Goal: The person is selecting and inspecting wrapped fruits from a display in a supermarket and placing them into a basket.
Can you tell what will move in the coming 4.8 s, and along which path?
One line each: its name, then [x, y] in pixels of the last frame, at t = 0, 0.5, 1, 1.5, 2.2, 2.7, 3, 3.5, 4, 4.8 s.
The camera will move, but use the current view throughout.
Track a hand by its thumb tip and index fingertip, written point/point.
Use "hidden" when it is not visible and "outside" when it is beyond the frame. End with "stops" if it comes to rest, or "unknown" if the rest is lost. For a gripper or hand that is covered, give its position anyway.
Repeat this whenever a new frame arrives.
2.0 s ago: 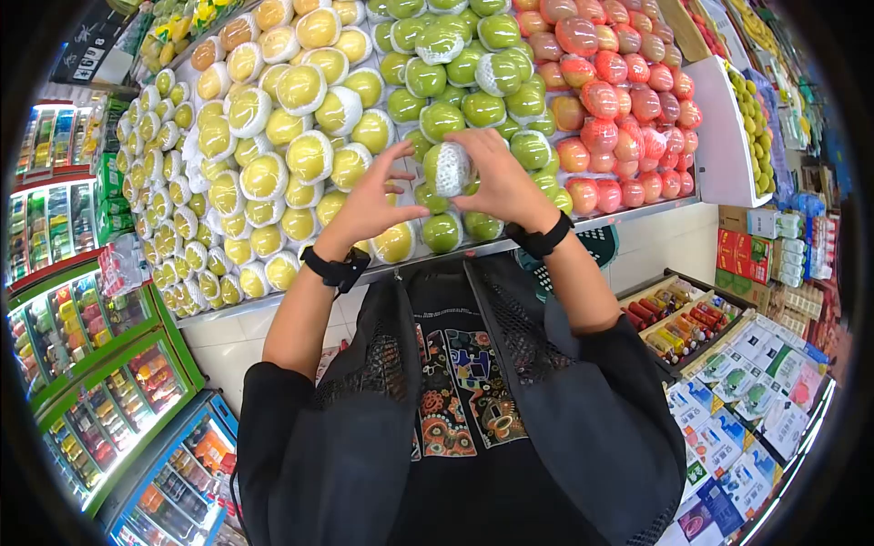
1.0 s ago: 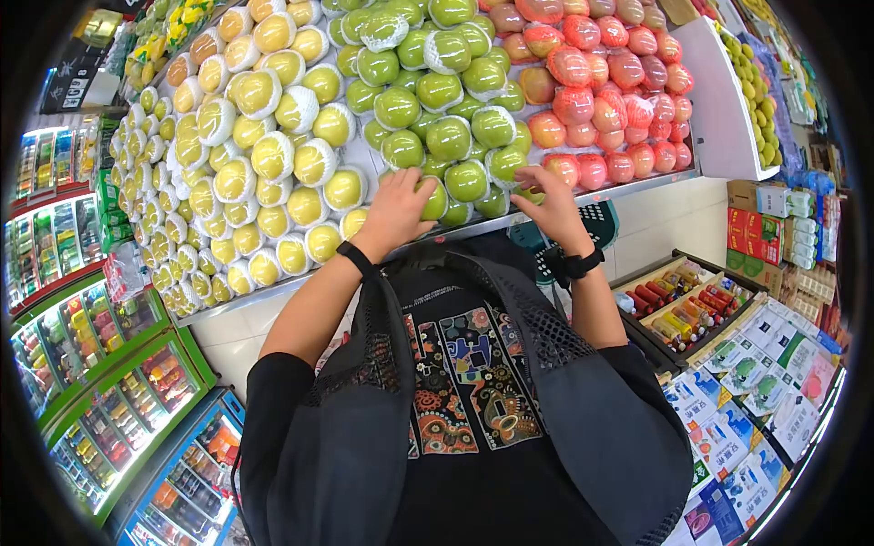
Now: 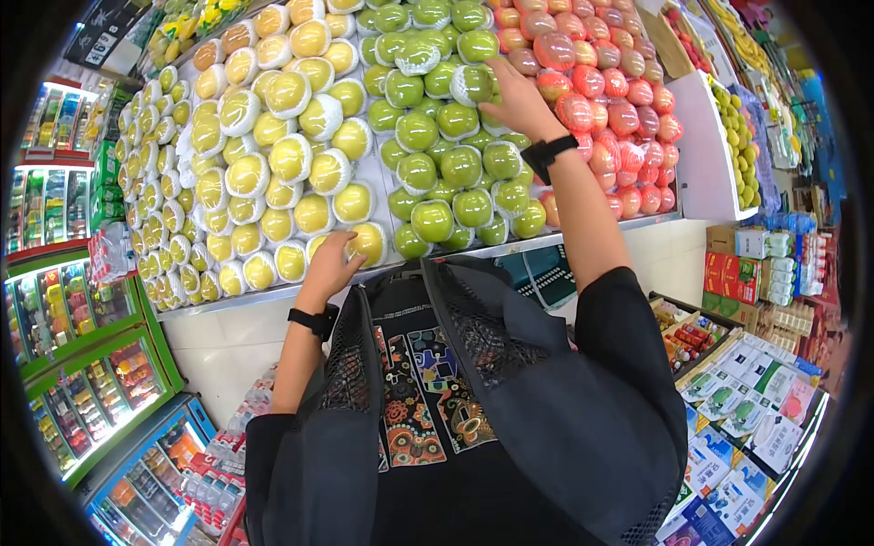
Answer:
green apple in foam net: [472, 85] [471, 84] [436, 104] [427, 99] stops
green apple in foam net: [418, 55] [418, 55] [418, 55] [418, 55] [513, 63] [473, 90] [469, 87] [482, 88] stops
left hand: [365, 254]/[356, 231] [357, 255]/[346, 238] [355, 254]/[346, 236] [351, 254]/[344, 237] [350, 247]/[344, 233] [346, 252]/[340, 238] stops
right hand: [483, 98]/[489, 59] [483, 101]/[472, 60] [448, 117]/[429, 81] [431, 107]/[423, 70] [510, 75]/[513, 37] [487, 106]/[468, 72] [484, 105]/[467, 67] [505, 182]/[506, 141] [513, 168]/[519, 134] [493, 179]/[503, 137]

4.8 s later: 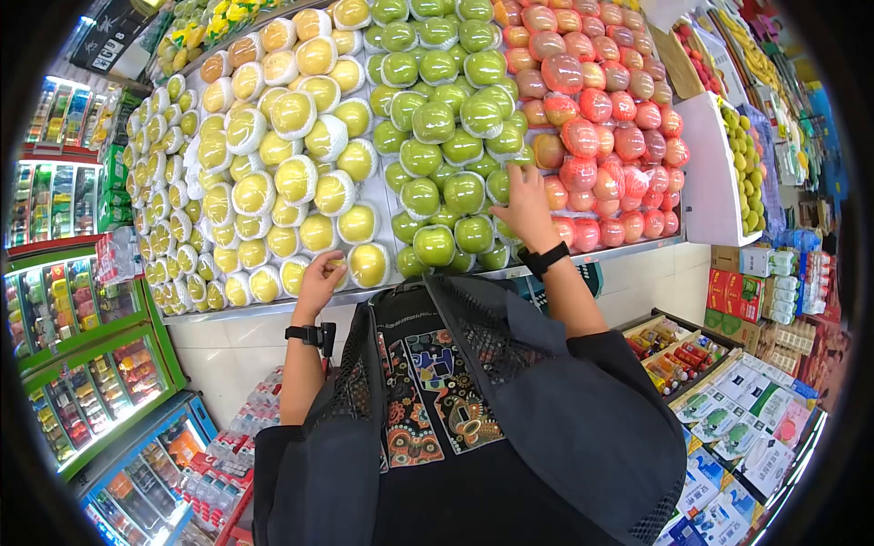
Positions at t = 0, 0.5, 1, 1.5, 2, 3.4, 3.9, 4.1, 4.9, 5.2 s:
right hand: [494, 201]/[505, 160] [471, 205]/[457, 174] [470, 206]/[461, 176] [420, 204]/[412, 195] [423, 203]/[410, 189] [498, 181]/[520, 156] [482, 128]/[509, 106] [461, 114]/[483, 85] [469, 123]/[490, 91] [423, 127]/[435, 98]

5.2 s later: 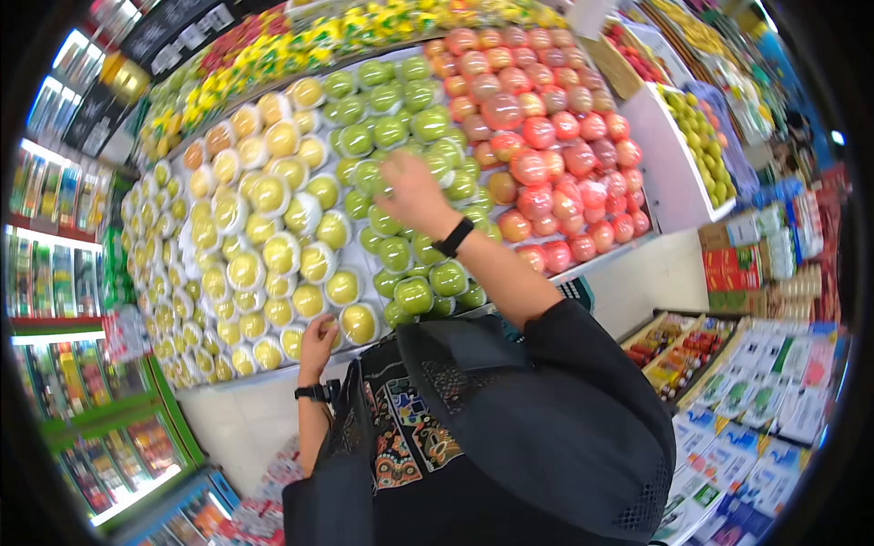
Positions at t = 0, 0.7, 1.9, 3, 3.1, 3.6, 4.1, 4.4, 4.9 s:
left hand: [338, 323]/[333, 313] [320, 322]/[318, 319] [370, 369]/[359, 352] [303, 357]/[278, 339] [307, 355]/[283, 336] [301, 354]/[281, 336] [303, 362]/[274, 346] [312, 371]/[283, 355] [289, 349]/[265, 333]
right hand: [384, 195]/[388, 167] [517, 244]/[521, 242] [461, 313]/[463, 301] [445, 363]/[451, 351] [457, 366]/[463, 354] [469, 376]/[476, 365] [469, 358]/[474, 345] [479, 336]/[484, 324] [477, 360]/[484, 349]

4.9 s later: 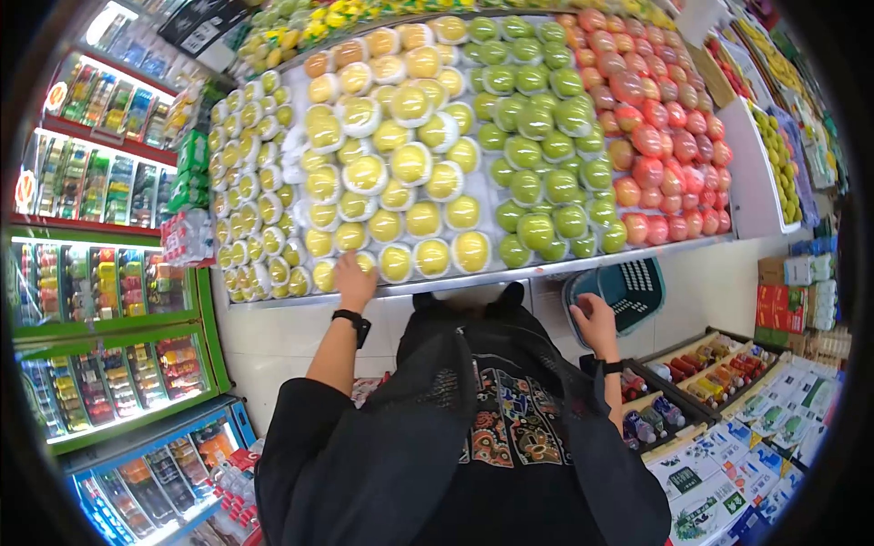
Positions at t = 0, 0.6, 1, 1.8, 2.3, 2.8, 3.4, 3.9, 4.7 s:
teal shopping basket: [617, 293] [617, 293] [617, 293] [612, 280] [608, 291] [571, 306] [548, 315] [543, 317] [541, 318]
left hand: [379, 265]/[358, 244] [371, 261]/[353, 228] [363, 267]/[342, 238] [344, 272]/[315, 252] [337, 277]/[316, 252] [334, 263]/[327, 242] [339, 263]/[329, 239] [334, 260]/[323, 234] [337, 265]/[329, 240]
right hand: [576, 308]/[583, 299] [533, 318]/[539, 318] [568, 328]/[564, 333] [582, 303]/[596, 294] [587, 303]/[595, 297] [570, 312]/[572, 310] [481, 320]/[494, 316] [501, 321]/[505, 320] [523, 305]/[518, 305]

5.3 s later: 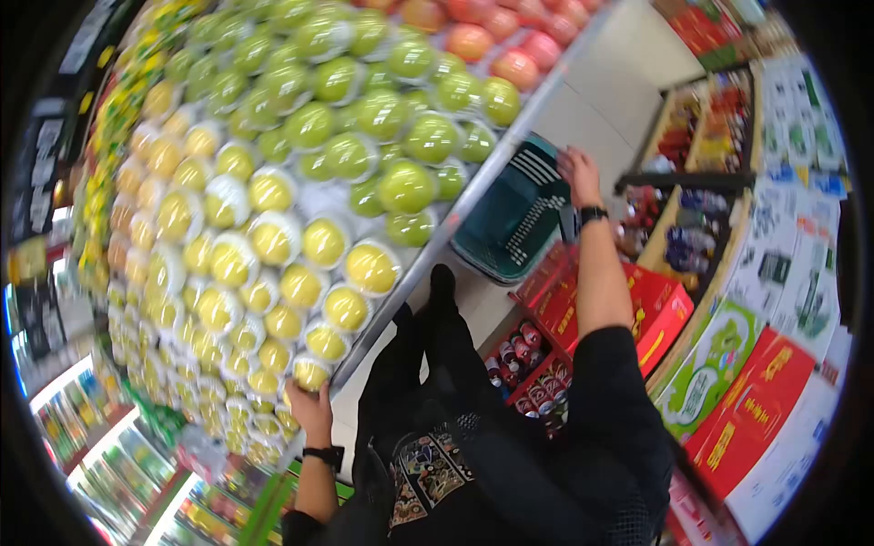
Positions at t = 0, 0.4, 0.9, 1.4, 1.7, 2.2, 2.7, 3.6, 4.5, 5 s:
yellow pear in foam net: [232, 259] [232, 259] [232, 259] [281, 249] [263, 274] [237, 395] [240, 398] [254, 264] [258, 277] [258, 277]
teal shopping basket: [515, 212] [552, 208] stops
left hand: [326, 376]/[294, 369] [350, 375]/[323, 362] [328, 398]/[313, 389] [311, 400]/[304, 387] [287, 407]/[281, 393] [243, 418]/[232, 386] [230, 399]/[231, 372] [250, 257]/[240, 245] [315, 352]/[280, 333] [364, 427]/[345, 419]
right hand: [575, 153]/[572, 149] [500, 280]/[497, 262] [306, 343]/[276, 316] [289, 264]/[266, 218] [269, 290]/[243, 259] [230, 394]/[228, 372] [253, 417]/[230, 390] [408, 333]/[410, 320] [485, 272]/[481, 258] [463, 265]/[465, 253]

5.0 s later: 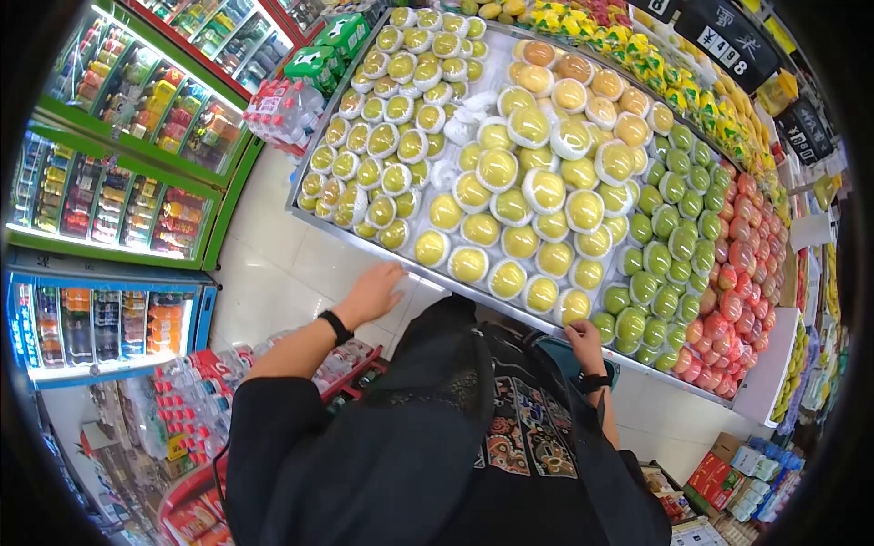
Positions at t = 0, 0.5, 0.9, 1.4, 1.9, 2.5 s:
left hand: [397, 291]/[400, 269] [442, 183]/[452, 157] [536, 206]/[555, 169] [531, 186]/[554, 152] [537, 282]/[558, 256] [531, 300]/[551, 268]
right hand: [564, 323]/[567, 322] [558, 345]/[562, 347] [544, 359]/[550, 361] [552, 377]/[553, 379] [579, 397]/[577, 401] [560, 421]/[554, 426]

